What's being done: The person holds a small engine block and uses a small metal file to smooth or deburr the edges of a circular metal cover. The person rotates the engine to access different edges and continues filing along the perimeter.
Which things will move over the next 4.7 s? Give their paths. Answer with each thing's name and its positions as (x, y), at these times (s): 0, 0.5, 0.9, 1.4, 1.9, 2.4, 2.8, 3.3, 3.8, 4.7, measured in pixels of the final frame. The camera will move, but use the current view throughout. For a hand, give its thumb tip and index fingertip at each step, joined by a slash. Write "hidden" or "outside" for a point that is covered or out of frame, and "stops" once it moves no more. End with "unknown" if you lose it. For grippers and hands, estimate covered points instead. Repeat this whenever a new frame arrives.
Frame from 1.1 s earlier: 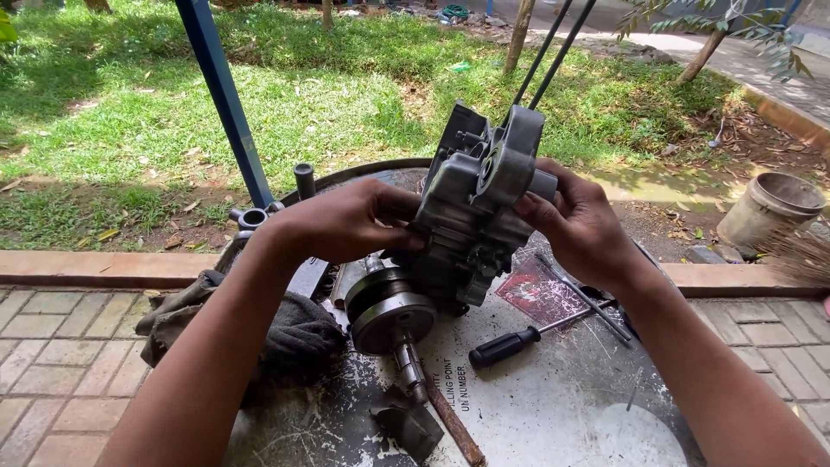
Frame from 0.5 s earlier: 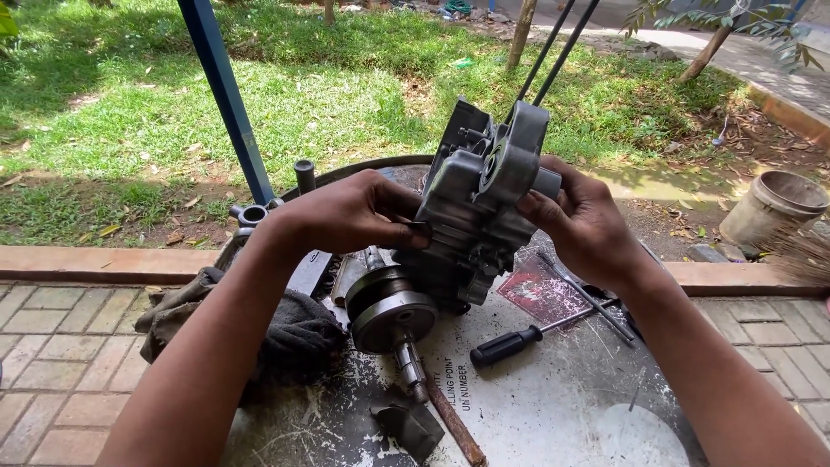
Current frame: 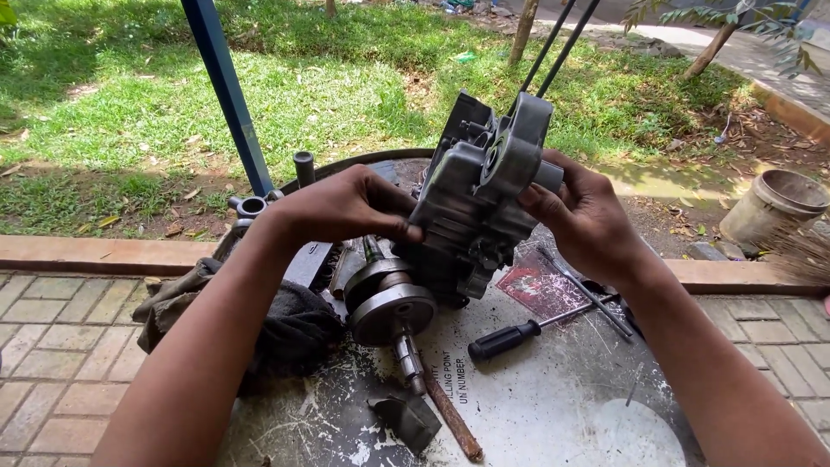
left hand: (423, 242)/(441, 221) (414, 247)/(405, 223) (448, 259)/(419, 224) (446, 248)/(430, 213) (436, 251)/(427, 215) (439, 255)/(443, 227) (443, 249)/(446, 226) (423, 244)/(441, 230) (426, 246)/(438, 233) (403, 220)/(412, 202)
right hand: (513, 188)/(497, 162) (511, 189)/(494, 165) (510, 186)/(495, 162) (508, 186)/(496, 164) (499, 192)/(492, 168) (493, 197)/(489, 170) (495, 197)/(491, 169) (498, 197)/(492, 169) (495, 198)/(491, 170) (514, 179)/(502, 173)

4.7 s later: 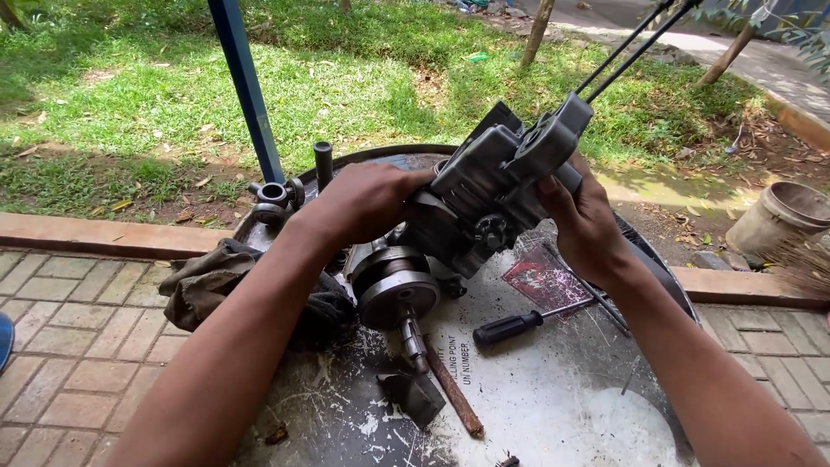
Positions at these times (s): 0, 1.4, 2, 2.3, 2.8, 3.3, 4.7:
small flat metal file: hidden (410, 164) (446, 186) (460, 189) (460, 185) (455, 182) (454, 195)
left hand: (418, 209)/(427, 193) (412, 181)/(418, 179) (452, 199)/(445, 167) (462, 195)/(455, 164) (457, 197)/(456, 165) (465, 194)/(472, 155) (486, 216)/(489, 194)
right hand: (527, 173)/(515, 167) (565, 163)/(550, 135) (531, 173)/(520, 131) (534, 172)/(524, 133) (542, 175)/(530, 146) (540, 172)/(521, 156) (533, 181)/(517, 169)

